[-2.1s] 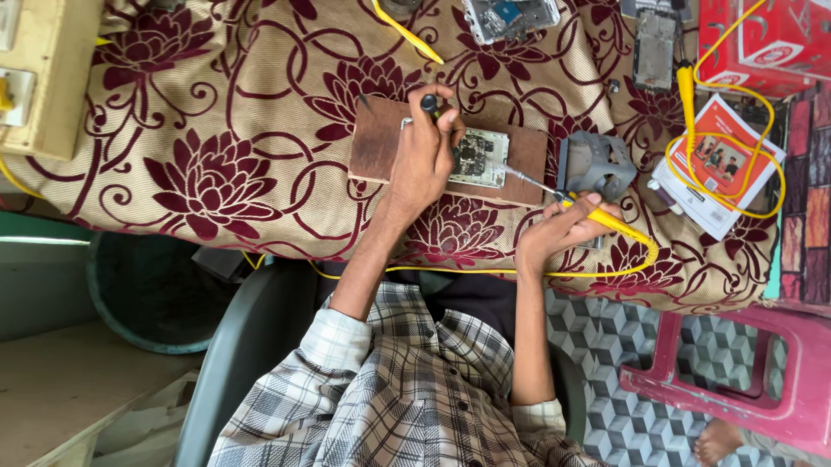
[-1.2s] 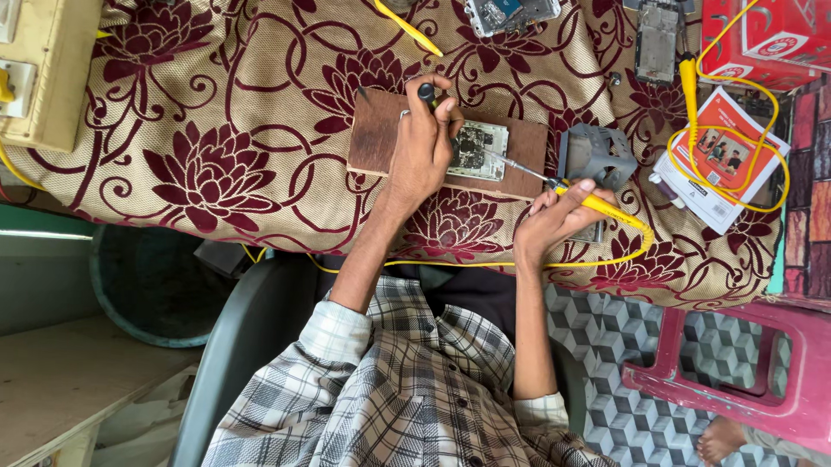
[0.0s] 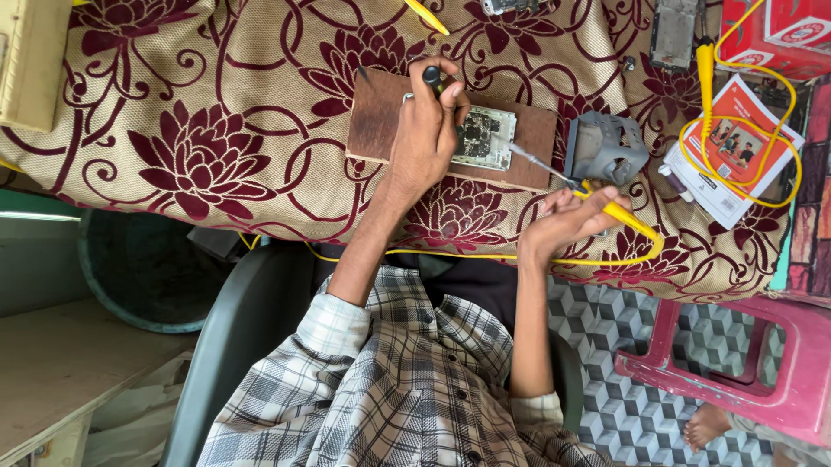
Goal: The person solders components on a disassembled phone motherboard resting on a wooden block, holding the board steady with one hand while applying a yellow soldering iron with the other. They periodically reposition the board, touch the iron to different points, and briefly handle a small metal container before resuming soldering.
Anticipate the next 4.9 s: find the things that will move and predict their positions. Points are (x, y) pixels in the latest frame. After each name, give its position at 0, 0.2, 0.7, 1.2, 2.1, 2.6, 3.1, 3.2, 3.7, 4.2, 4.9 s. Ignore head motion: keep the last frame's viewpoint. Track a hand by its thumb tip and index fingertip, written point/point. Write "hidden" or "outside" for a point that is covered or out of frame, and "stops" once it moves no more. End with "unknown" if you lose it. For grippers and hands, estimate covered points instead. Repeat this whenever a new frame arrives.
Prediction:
yellow soldering iron: (584, 192) (596, 199) (680, 264) (577, 229) (535, 229) (538, 230) (547, 219) (544, 217) (539, 227) (541, 212) (543, 226)
black and green screwdriver: (440, 90) (441, 90) (435, 91) (430, 99) (435, 103) (431, 99) (431, 96) (431, 95) (428, 98) (428, 101) (427, 105)
left hand: (454, 83)/(451, 71) (454, 83)/(452, 74) (447, 87)/(446, 77) (439, 94)/(439, 85) (445, 97)/(443, 87) (443, 94)/(441, 87) (443, 91)/(440, 83) (443, 92)/(440, 84) (440, 95)/(435, 76) (441, 97)/(436, 81) (440, 102)/(436, 87)
right hand: (614, 198)/(619, 188) (633, 202)/(609, 210) (722, 270)/(705, 268) (610, 238)/(591, 235) (552, 233)/(551, 234) (563, 232)/(552, 233) (574, 216)/(546, 226) (571, 216)/(552, 223) (554, 233)/(557, 239) (559, 216)/(559, 215) (560, 229)/(561, 232)

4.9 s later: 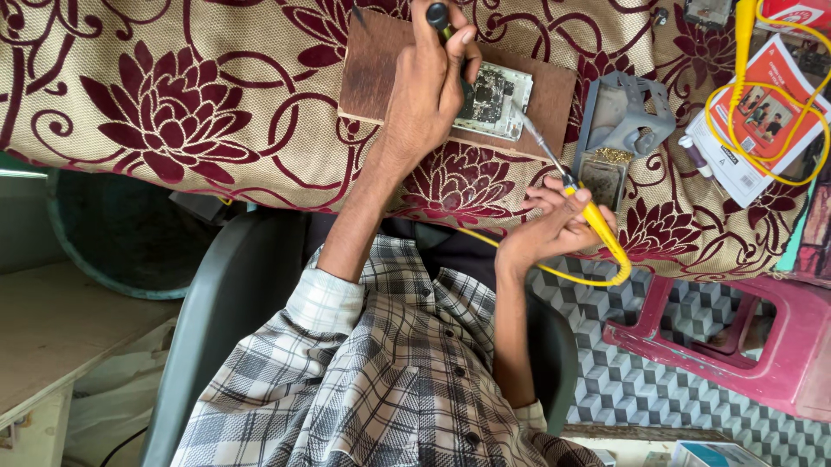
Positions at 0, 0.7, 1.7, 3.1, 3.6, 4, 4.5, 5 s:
yellow soldering iron: (571, 188) (576, 175) (580, 175) (683, 250) (674, 242) (692, 251) (686, 233) (706, 246)
black and green screwdriver: (448, 35) (465, 58) (476, 67) (480, 48) (481, 51) (480, 48) (478, 48) (470, 53)
left hand: (465, 30)/(460, 11) (508, 81)/(480, 35) (515, 81)/(516, 50) (490, 70)/(502, 50) (486, 73)/(499, 54) (476, 83)/(504, 53) (482, 77)/(500, 35) (474, 76)/(490, 37)
right hand: (592, 193)/(590, 196) (608, 180)/(576, 182) (612, 183)/(579, 185) (714, 250)/(722, 263) (701, 242)/(740, 261) (723, 252)/(738, 264) (707, 231)/(766, 261) (726, 254)/(782, 285)

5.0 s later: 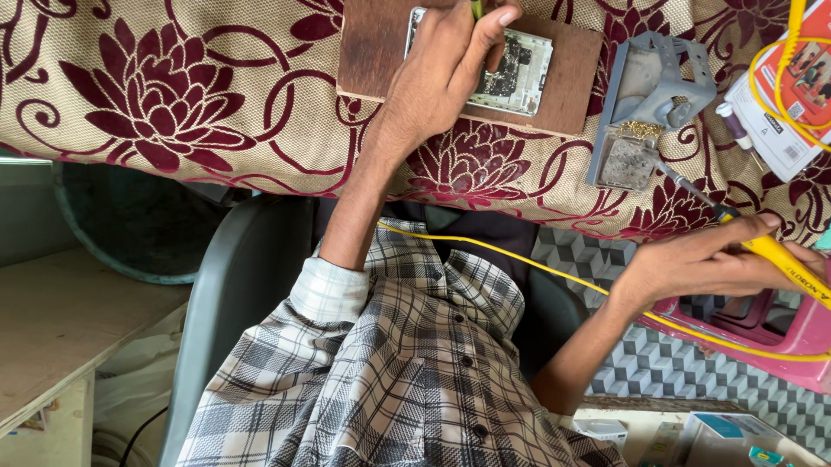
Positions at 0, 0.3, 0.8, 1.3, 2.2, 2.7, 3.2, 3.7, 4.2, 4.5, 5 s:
yellow soldering iron: (734, 223) (717, 223) (721, 232) (715, 224) (721, 228) (721, 229) (722, 235) (725, 234) (722, 233) (724, 229) (759, 235)
black and green screwdriver: (476, 10) (470, 13) (462, 15) (462, 15) (461, 15) (459, 18) (461, 22) hidden hidden hidden hidden
left hand: (481, 38)/outside (476, 42)/(503, 3) (476, 37)/(495, 20) (475, 41)/(483, 35) (474, 41)/(492, 23) (479, 32)/(482, 49) (479, 36)/(478, 60) (477, 42)/(509, 11) (477, 40)/(504, 20) (477, 37)/(490, 59) (482, 36)/(490, 54)
right hand: (757, 232)/(817, 266) (754, 227)/(776, 233) (746, 233)/(794, 251) (743, 218)/(804, 250) (744, 225)/(805, 264) (744, 229)/(812, 272) (744, 236)/(817, 274) (749, 236)/(824, 274) (738, 232)/(816, 274) (746, 217)/(830, 264) (801, 239)/(803, 253)

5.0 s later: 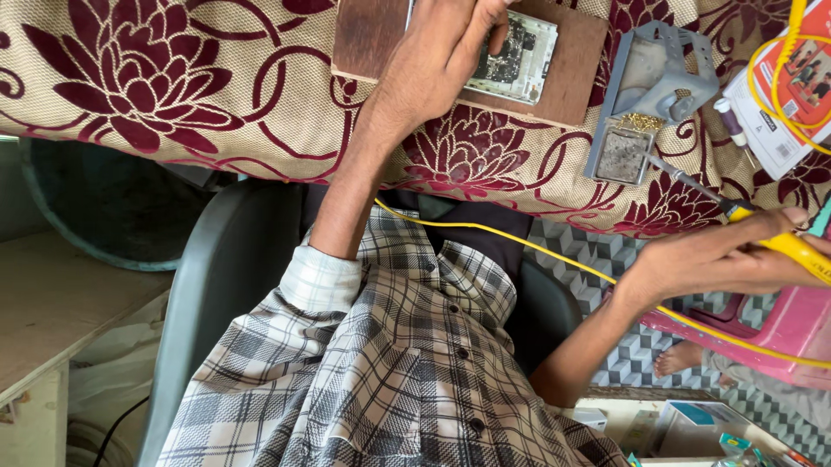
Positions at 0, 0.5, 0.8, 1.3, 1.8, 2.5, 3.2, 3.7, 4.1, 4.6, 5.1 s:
yellow soldering iron: (745, 219) (727, 196) (722, 199) (729, 203) (654, 166) (610, 108) (597, 102) (594, 100) (592, 106) (593, 109) (599, 114)
left hand: (488, 9)/(494, 30) (494, 3)/outside (494, 3)/outside outside/(505, 7) outside outside outside outside (455, 6)/outside outside outside
right hand: (786, 222)/(786, 237) (756, 194)/(824, 219) (750, 193)/(819, 233) (770, 218)/(782, 200) (698, 177)/(673, 169) (643, 112)/(639, 109) (634, 105)/(624, 101) (627, 92)/(618, 97) (626, 98)/(616, 104) (624, 105)/(617, 103) (638, 109)/(624, 111)

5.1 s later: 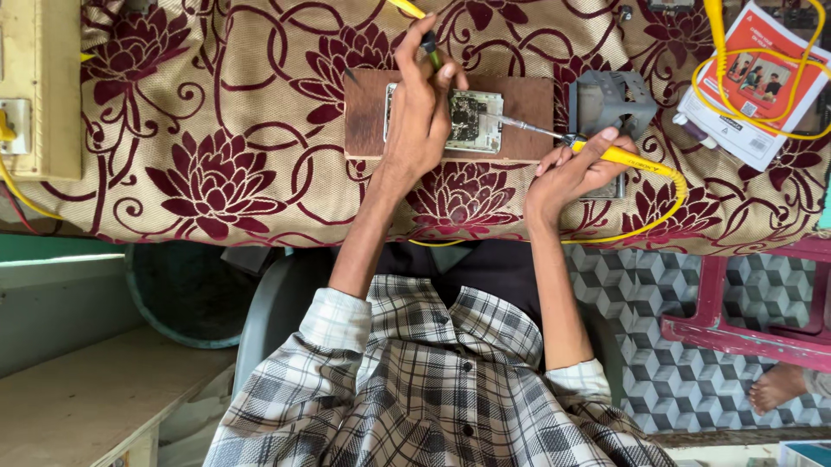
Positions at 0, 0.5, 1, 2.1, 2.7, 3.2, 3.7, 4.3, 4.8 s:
yellow soldering iron: (584, 147) (582, 141) (584, 133) (575, 136) (584, 141) (580, 143) (577, 135) (572, 138) (566, 137)
black and green screwdriver: (436, 61) (434, 55) (423, 57) (402, 35) hidden hidden (398, 21) (397, 56) (402, 54)
disassembled phone with exposed motherboard: (444, 118) (444, 118) (444, 118) (444, 118) (425, 118) (429, 103) (419, 109) stops
left hand: (439, 70)/(423, 16) (432, 73)/(420, 14) (426, 65)/(402, 19) (408, 42)/(397, 7) (441, 167)/(419, 131) (467, 143)/(416, 78) (396, 15)/(406, 18) (384, 38)/(400, 23) (393, 46)/(399, 31)
right hand: (615, 136)/(607, 140) (611, 129)/(603, 136) (604, 130)/(603, 128) (601, 136)/(601, 131) (618, 149)/(612, 137) (612, 143)/(606, 134) (604, 132)/(599, 130) (602, 133)/(591, 138) (591, 129)/(585, 133)

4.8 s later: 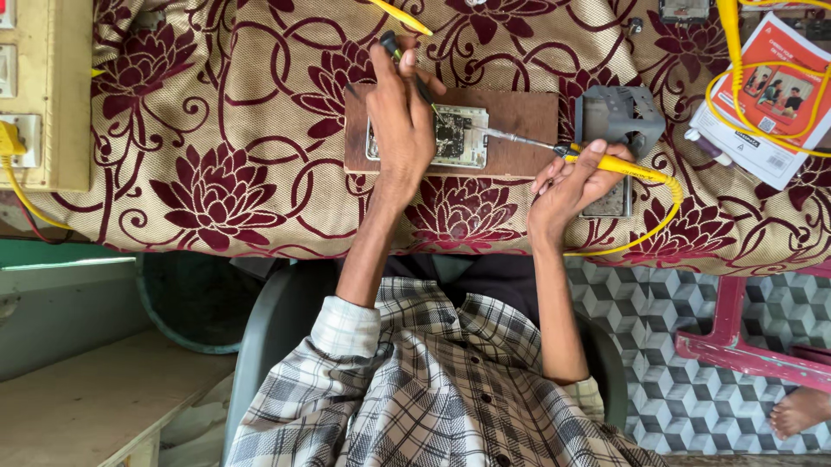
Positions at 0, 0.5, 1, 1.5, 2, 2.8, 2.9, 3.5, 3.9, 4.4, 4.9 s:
black and green screwdriver: (410, 71) (395, 80) (366, 85) (385, 74) (391, 90) (402, 70) (406, 55) (401, 80) (404, 83) (388, 88) (401, 83)
left hand: (401, 63)/(407, 48) (382, 64)/(389, 53) (349, 71)/(354, 55) (373, 62)/(383, 47) (382, 83)/(383, 61) (393, 63)/(396, 44) (409, 61)/(412, 54) (404, 77)/(372, 23) (417, 88)/(381, 40) (384, 92)/(346, 45) (412, 80)/(376, 35)
right hand: (604, 148)/(598, 151) (602, 144)/(598, 149) (599, 145)/(598, 148) (594, 148)/(594, 146) (584, 145)/(586, 148) (579, 143)/(582, 144) (579, 142)/(582, 143) (589, 145)/(588, 147) (591, 147)/(588, 146) (590, 156)/(587, 155) (594, 153)/(593, 152)

